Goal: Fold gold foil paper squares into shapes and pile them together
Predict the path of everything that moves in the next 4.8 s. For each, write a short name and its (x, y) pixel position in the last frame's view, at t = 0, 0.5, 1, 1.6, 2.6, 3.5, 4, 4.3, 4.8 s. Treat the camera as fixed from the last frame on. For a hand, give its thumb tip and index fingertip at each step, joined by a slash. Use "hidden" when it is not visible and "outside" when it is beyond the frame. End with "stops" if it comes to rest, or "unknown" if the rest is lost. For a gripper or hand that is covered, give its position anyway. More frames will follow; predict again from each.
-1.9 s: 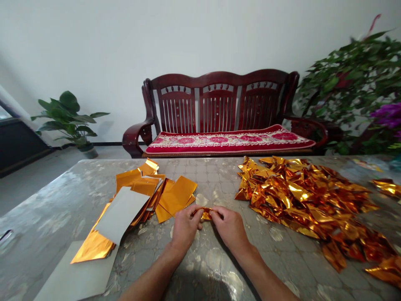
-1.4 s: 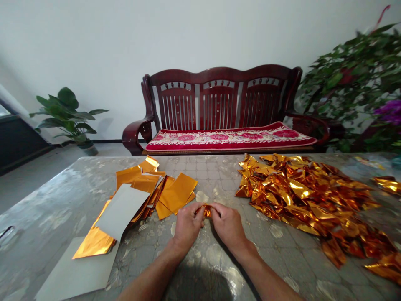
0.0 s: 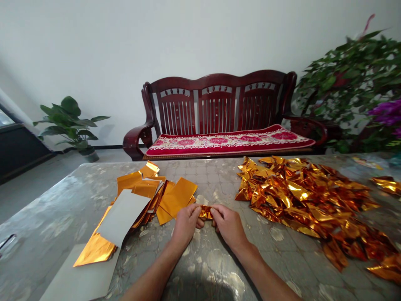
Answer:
folded gold foil piece: (206, 212) (206, 213) (206, 212) (206, 214) (203, 205) (208, 215) (207, 224) stops
left hand: (203, 207)/(205, 209) (203, 206)/(206, 210) (206, 208)/(208, 211) (207, 210)/(207, 217) (201, 201)/(201, 209) (205, 209)/(205, 209) (206, 210)/(204, 214) (205, 210)/(204, 214) (204, 204)/(200, 210)
right hand: (212, 208)/(207, 210) (212, 208)/(205, 208) (212, 210)/(207, 210) (210, 210)/(207, 214) (212, 204)/(207, 200) (211, 211)/(209, 215) (212, 214)/(209, 217) (213, 215)/(209, 218) (207, 216)/(205, 207)

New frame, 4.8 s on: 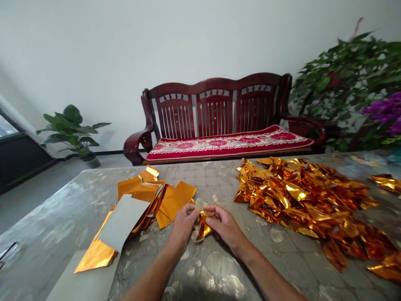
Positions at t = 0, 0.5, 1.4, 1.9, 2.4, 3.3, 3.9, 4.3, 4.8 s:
folded gold foil piece: (204, 226) (212, 211) (206, 209) (204, 212) (204, 213) (203, 215) (203, 219) (205, 219) (211, 218)
left hand: (203, 207)/(199, 213) (205, 220)/(205, 216) (202, 214)/(201, 218) (202, 217)/(203, 218) (203, 218)/(203, 222) (202, 218)/(198, 219) (200, 219)/(201, 224) (199, 218)/(199, 224) (201, 233)/(212, 231)
right hand: (205, 218)/(204, 210) (215, 207)/(215, 202) (209, 214)/(206, 214) (210, 214)/(209, 218) (206, 217)/(206, 218) (207, 217)/(206, 218) (208, 219)/(207, 223) (208, 221)/(210, 225) (225, 220)/(210, 215)

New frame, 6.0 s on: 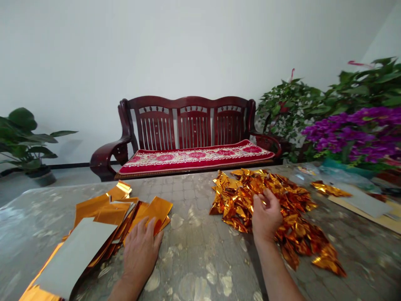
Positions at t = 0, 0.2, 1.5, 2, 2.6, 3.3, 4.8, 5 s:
gold foil square with white back: (155, 212) (154, 214) (188, 209) (181, 222) stops
left hand: (158, 230)/(155, 220) (157, 230)/(156, 222) (165, 226)/(162, 213) (180, 245)/(182, 244) (177, 236)/(174, 243) (177, 236)/(171, 242) (179, 251)/(182, 242) (176, 253)/(180, 243)
right hand: (257, 194)/(265, 188) (247, 199)/(246, 191) (207, 216)/(200, 210) (189, 239)/(186, 241) (197, 233)/(199, 239) (197, 232)/(199, 237) (190, 242)/(187, 245) (195, 240)/(192, 246)

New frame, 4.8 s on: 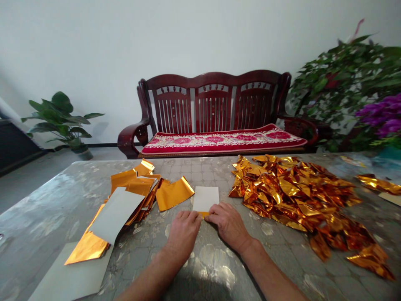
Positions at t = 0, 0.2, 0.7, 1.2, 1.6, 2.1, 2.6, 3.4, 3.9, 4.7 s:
gold foil square with white back: (206, 201) (206, 202) (199, 203) (200, 201) (213, 194) (206, 201) stops
left hand: (199, 225)/(202, 218) (196, 226)/(200, 218) (199, 229)/(203, 220) (202, 228)/(212, 222) (194, 210)/(196, 200) (197, 214)/(198, 218) (196, 210)/(194, 217) (196, 211)/(192, 216) stops
right hand: (209, 218)/(206, 221) (214, 217)/(211, 222) (227, 210)/(221, 209) (213, 204)/(215, 208) (218, 205)/(212, 202) (213, 213)/(212, 214) (217, 207)/(217, 211) (215, 208)/(217, 210) (219, 209)/(220, 212) (220, 211)/(221, 214)

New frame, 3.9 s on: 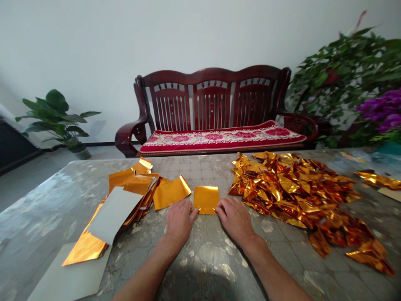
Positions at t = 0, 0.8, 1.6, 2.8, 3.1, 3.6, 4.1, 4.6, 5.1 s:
gold foil square with white back: (206, 200) (206, 200) (205, 200) (205, 201) (206, 201) (203, 200) (203, 203) (199, 207) (206, 210)
left hand: (196, 208)/(191, 213) (195, 208)/(191, 213) (198, 210)/(197, 208) (197, 211)/(192, 216) (197, 211)/(198, 204) (199, 223)/(205, 214) (195, 228)/(200, 220) (205, 232)/(213, 222) (200, 216)/(201, 202)
right hand: (219, 207)/(220, 210) (219, 209)/(220, 212) (219, 210)/(220, 212) (220, 210)/(222, 212) (222, 209)/(221, 207) (208, 218)/(204, 215) (228, 212)/(218, 210) (214, 210)/(215, 208) (217, 208)/(213, 213)

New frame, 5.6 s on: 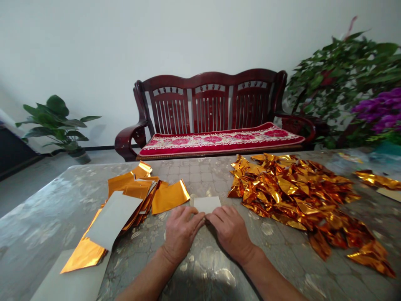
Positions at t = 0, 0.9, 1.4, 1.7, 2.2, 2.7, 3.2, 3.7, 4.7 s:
gold foil square with white back: (207, 206) (206, 208) (206, 209) (206, 209) (206, 208) (206, 209) (209, 222) (200, 221) (202, 228)
left hand: (202, 218)/(204, 214) (199, 217)/(200, 220) (198, 214)/(198, 219) (198, 216)/(197, 218) (199, 229)/(203, 221) (193, 234)/(198, 221) (196, 220)/(201, 209) (202, 229)/(203, 215) (193, 218)/(198, 210)
right hand: (210, 218)/(209, 221) (216, 215)/(215, 218) (217, 216)/(216, 217) (217, 216)/(216, 216) (210, 227)/(205, 220) (224, 228)/(216, 218) (212, 241)/(200, 244) (210, 223)/(202, 223) (212, 222)/(203, 220)

